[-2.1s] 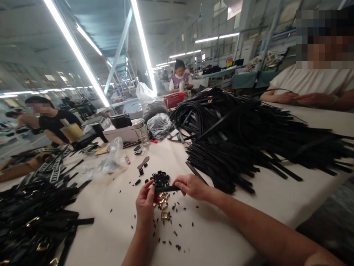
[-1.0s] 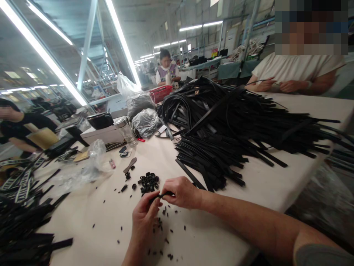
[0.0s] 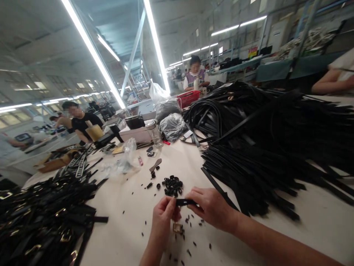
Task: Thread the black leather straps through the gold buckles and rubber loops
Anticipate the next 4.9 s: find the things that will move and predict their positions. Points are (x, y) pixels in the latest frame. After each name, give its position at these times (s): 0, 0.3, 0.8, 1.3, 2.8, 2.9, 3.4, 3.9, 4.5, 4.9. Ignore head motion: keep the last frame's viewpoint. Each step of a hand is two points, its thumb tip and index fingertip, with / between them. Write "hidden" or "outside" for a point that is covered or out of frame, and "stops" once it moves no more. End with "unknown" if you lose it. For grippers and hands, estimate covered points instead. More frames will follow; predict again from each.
short black leather strap: (191, 202) (190, 206) (202, 197) (201, 197) (199, 201) (201, 201) (197, 204) (187, 204) (193, 193) (190, 196)
black rubber loop: (153, 176) (153, 176) (153, 176) (151, 175) (178, 205) (178, 205) (181, 204) (178, 206) (182, 192) (179, 196)
left hand: (176, 198)/(177, 208) (179, 200)/(179, 211) (158, 182)/(157, 187) (156, 171)/(153, 173) (179, 202)/(177, 198) (179, 203)/(177, 198) (187, 208)/(184, 203) (176, 204)/(173, 204) (178, 218)/(177, 219) (177, 214)/(177, 218)
right hand: (188, 205)/(188, 203) (186, 208)/(183, 202) (189, 197)/(194, 201) (189, 197)/(192, 197) (186, 203)/(191, 205) (186, 203)/(191, 205) (184, 208)/(179, 195) (187, 206)/(190, 205) (188, 196)/(189, 196) (187, 200)/(188, 200)

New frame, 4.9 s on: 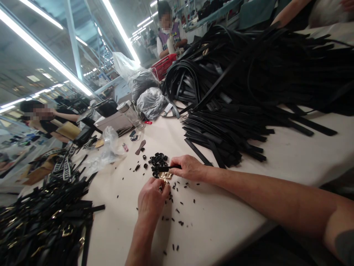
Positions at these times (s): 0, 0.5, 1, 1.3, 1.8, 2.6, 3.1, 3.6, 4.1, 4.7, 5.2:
short black leather strap: (173, 167) (172, 167) (173, 168) (172, 169) (172, 171) (172, 172) (182, 181) (177, 177) (174, 178) (170, 177) (171, 176)
gold buckle: (163, 185) (162, 184) (159, 182) (159, 182) (155, 178) (154, 174) (161, 177) (165, 178) (165, 178) (161, 178) (166, 176)
black rubber loop: (164, 169) (164, 169) (164, 170) (163, 171) (165, 172) (167, 172) (169, 180) hidden hidden hidden hidden
left hand: (165, 184)/(166, 187) (165, 186)/(163, 191) (161, 184)/(159, 183) (160, 184)/(162, 182) (155, 177)/(156, 178) (153, 176)/(152, 175) (157, 182)/(157, 181) (163, 180)/(162, 176) (168, 182)/(163, 181) (160, 178)/(159, 179) (167, 178)/(165, 177)
right hand: (170, 171)/(172, 170) (170, 171)/(172, 171) (171, 172)/(173, 171) (171, 172)/(172, 172) (171, 173)/(170, 174) (174, 175)/(171, 176) (171, 180)/(170, 181) (172, 182)/(168, 183) (166, 184)/(169, 185) (173, 182)/(170, 183) (173, 179)/(171, 182)

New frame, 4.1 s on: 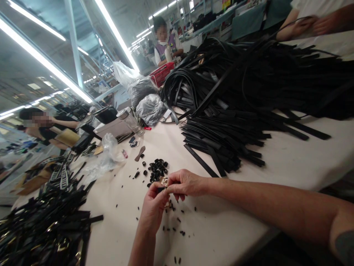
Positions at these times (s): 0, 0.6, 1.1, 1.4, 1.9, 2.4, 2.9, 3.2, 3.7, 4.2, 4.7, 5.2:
short black leather strap: (174, 185) (171, 185) (171, 183) (170, 183) (171, 181) (172, 193) (170, 178) (165, 172) (159, 160) (161, 152) (161, 156) (155, 166)
gold buckle: (165, 186) (162, 186) (167, 184) (166, 183) (166, 182) (167, 192) (163, 188) (164, 184) (168, 181) (174, 163) (173, 166) (169, 176)
black rubber loop: hidden hidden hidden hidden hidden hidden hidden (164, 171) (165, 171) (169, 158) (168, 162) hidden
black rubber loop: (145, 173) (145, 173) (145, 173) (145, 173) (145, 173) (145, 173) (145, 173) (145, 173) (145, 173) (145, 173) (144, 170) (158, 184)
left hand: (168, 189)/(163, 189) (161, 186)/(159, 186) (167, 186)/(166, 185) (164, 186)/(163, 185) (151, 188)/(162, 184) (170, 196)/(168, 194) (165, 188)/(166, 192) (165, 187)/(166, 186) (171, 185)/(174, 184) (130, 183)/(131, 181) (146, 173)/(145, 173) (156, 179)/(157, 183)
right hand: (166, 192)/(170, 192) (173, 189)/(171, 191) (173, 187)/(171, 189) (171, 187)/(171, 188) (171, 182)/(174, 183) (172, 191)/(175, 192) (168, 183)/(175, 183) (163, 188)/(164, 188) (166, 178)/(168, 180) (171, 163)/(175, 168) (170, 166)/(174, 169) (169, 179)/(170, 180)

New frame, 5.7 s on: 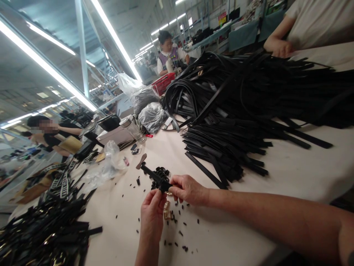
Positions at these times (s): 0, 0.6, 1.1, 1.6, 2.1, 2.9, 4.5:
short black leather strap: (155, 177) (157, 182) (155, 181) (157, 180) (154, 180) (151, 188) (154, 192)
gold buckle: (169, 188) (170, 191) (170, 189) (171, 189) (171, 190) (171, 193) (174, 194)
left hand: (160, 191)/(158, 191) (164, 195)/(161, 189) (163, 194)/(163, 189) (166, 194)/(165, 189) (170, 194)/(167, 191) (162, 191)/(161, 196) (163, 190)/(167, 187)
right hand: (170, 190)/(171, 191) (170, 194)/(172, 195) (172, 192)/(172, 193) (172, 193)/(172, 194) (173, 197)/(168, 195) (172, 195)/(173, 198) (170, 199)/(171, 200)

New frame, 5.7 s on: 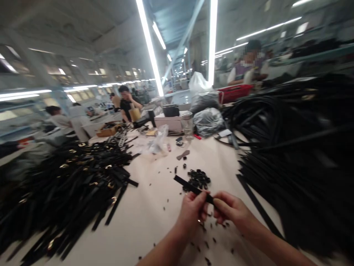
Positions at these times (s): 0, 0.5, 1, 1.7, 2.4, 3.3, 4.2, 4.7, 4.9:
short black leather strap: (194, 190) (187, 184) (121, 207) hidden hidden hidden hidden hidden hidden
short black leather strap: (258, 205) (258, 205) (258, 205) (263, 211) (255, 215) (229, 221) (230, 210) (220, 215) (220, 215)
gold buckle: (213, 201) (208, 194) (117, 204) hidden hidden hidden hidden hidden hidden
left hand: (208, 193)/(210, 199) (196, 179)/(196, 188) (114, 166)/(115, 160) (189, 193)/(187, 185) (197, 199)/(196, 195) (209, 211)/(204, 209) (224, 232)/(221, 229) (210, 216)/(208, 217) (209, 213)/(208, 210)

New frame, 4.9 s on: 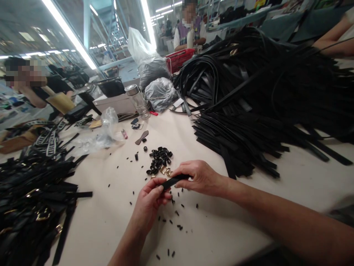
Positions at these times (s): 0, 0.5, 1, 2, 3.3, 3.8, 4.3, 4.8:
short black leather strap: (176, 180) (179, 182) (179, 185) (183, 178) (197, 164) (196, 163) (196, 167) (194, 173)
black rubber loop: (145, 149) (145, 149) (145, 149) (145, 149) (145, 149) (148, 148) (161, 176) (166, 176)
left hand: (165, 186)/(165, 181) (167, 186)/(164, 174) (170, 190)/(172, 187) (158, 184)/(162, 190) (142, 138)/(140, 140) (151, 141)/(150, 142) (160, 175)/(155, 171) (165, 176)/(161, 174)
right hand: (175, 185)/(171, 178) (174, 187)/(173, 184) (178, 186)/(178, 188) (179, 180)/(182, 181) (182, 166)/(185, 169) (174, 169)/(179, 165) (178, 168)/(181, 171) (175, 177)/(178, 177)

